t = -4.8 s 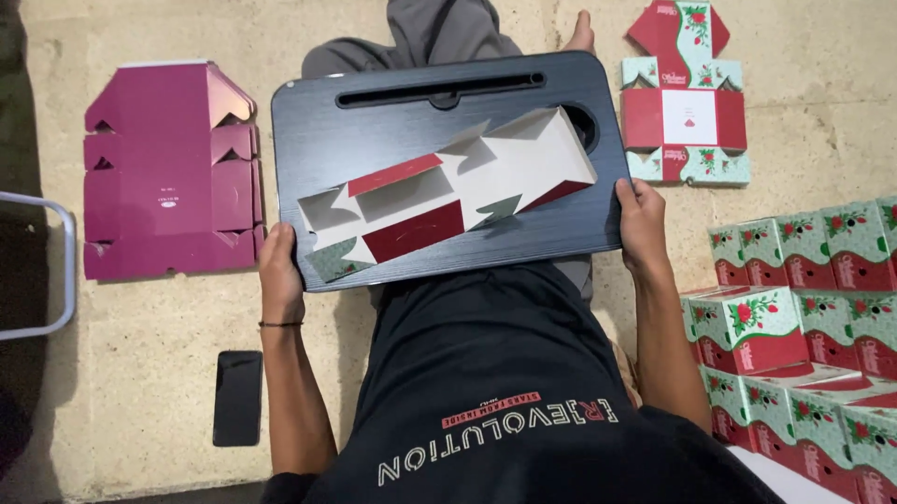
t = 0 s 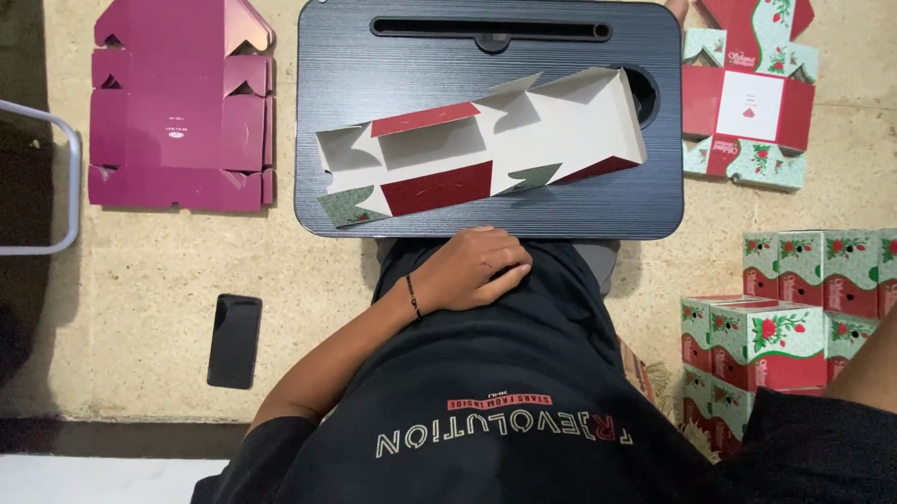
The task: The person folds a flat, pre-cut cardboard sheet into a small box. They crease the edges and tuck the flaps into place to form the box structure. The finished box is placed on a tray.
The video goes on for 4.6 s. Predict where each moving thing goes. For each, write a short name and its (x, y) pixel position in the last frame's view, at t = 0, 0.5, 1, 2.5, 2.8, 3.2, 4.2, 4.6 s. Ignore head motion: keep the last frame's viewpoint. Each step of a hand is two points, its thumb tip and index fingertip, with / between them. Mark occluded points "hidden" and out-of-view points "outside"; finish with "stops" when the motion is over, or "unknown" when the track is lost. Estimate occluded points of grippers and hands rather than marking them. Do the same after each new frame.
red and green floral cardboard box: (474, 148) (474, 148) (474, 148) (480, 147) (482, 145) (479, 145) (506, 133) (525, 157)
left hand: (529, 266)/(526, 266) (529, 266)/(528, 264) (490, 233)/(493, 220) (515, 229)/(518, 172) (515, 230)/(519, 173) (485, 209)/(490, 184) (419, 187)/(414, 189) (457, 198)/(452, 203)

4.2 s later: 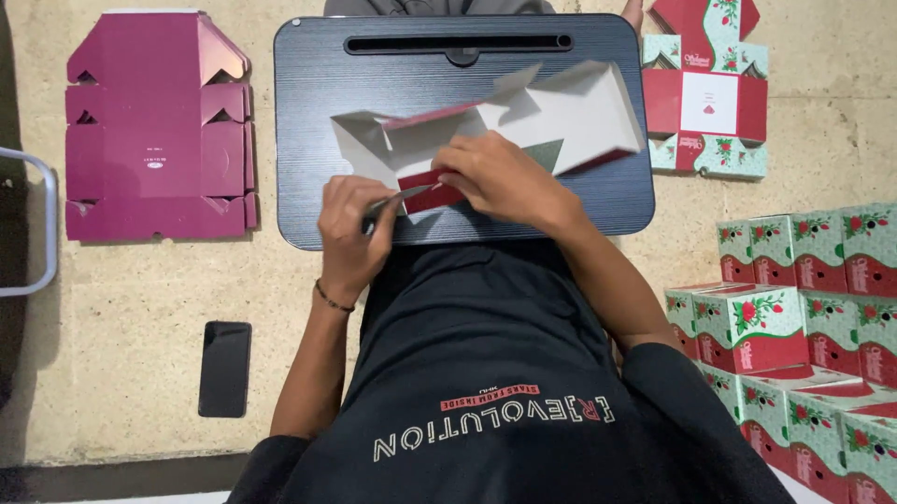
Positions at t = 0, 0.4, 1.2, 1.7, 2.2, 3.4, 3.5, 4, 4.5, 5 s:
red and green floral cardboard box: (479, 137) (499, 159) (486, 137) (487, 137) (486, 115) (502, 119) (507, 115) (486, 117) (480, 117) (464, 107)
left hand: (399, 194)/(395, 196) (437, 203)/(432, 207) (436, 178)/(436, 181) (435, 177)/(433, 179) (457, 189)/(453, 190) (434, 186)/(447, 170) (462, 196)/(478, 180) (478, 187)/(481, 181) (483, 183)/(486, 181) (478, 179)/(480, 176)
right hand: (443, 178)/(440, 176) (440, 190)/(441, 192) (547, 160)/(546, 157) (548, 163)/(546, 149) (492, 164)/(485, 168) (513, 148)/(519, 135) (506, 155)/(505, 130) (510, 189)/(502, 187) (505, 175)/(498, 180) (529, 182)/(531, 167)

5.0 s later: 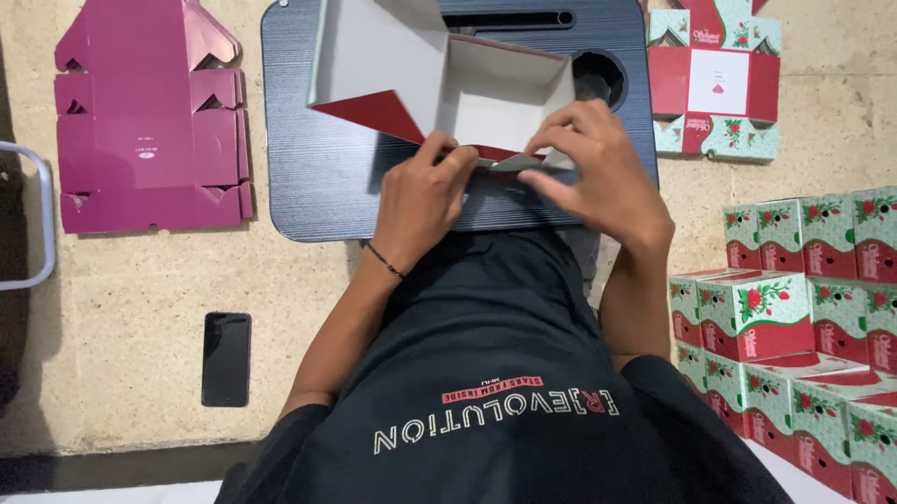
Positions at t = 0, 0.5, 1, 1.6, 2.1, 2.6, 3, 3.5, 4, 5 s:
red and green floral cardboard box: (455, 90) (432, 79) (445, 73) (455, 101) (474, 116) (490, 133) (489, 155) (491, 155) (487, 155) (479, 132)
left hand: (472, 165)/(474, 162) (446, 145)/(445, 142) (458, 137)/(457, 131) (372, 99)/(379, 89) (433, 27)/(402, 10) (395, 107)/(392, 118) (415, 180)/(416, 200) (412, 175)/(413, 200) (420, 195)/(418, 207) (438, 189)/(443, 177)
right hand: (525, 168)/(526, 152) (547, 109)/(549, 115) (496, 133)/(504, 134) (542, 94)/(573, 87) (528, 64)/(554, 67) (568, 102)/(579, 119) (539, 161)/(558, 178) (540, 161)/(558, 179) (549, 192)/(558, 200) (542, 176)/(535, 160)

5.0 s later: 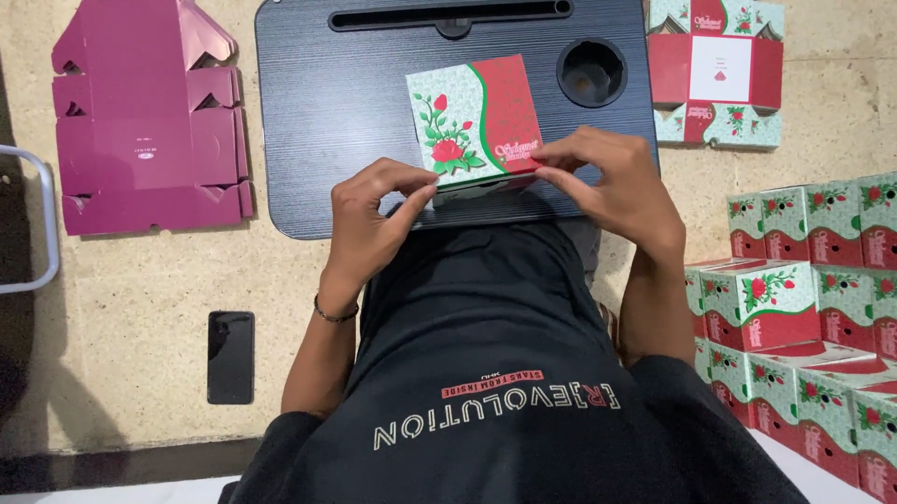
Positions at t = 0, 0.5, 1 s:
left hand: (435, 185)/(439, 173) (440, 188)/(444, 179) (441, 174)/(417, 122)
right hand: (540, 170)/(532, 154) (539, 164)/(535, 158) (539, 149)/(561, 147)

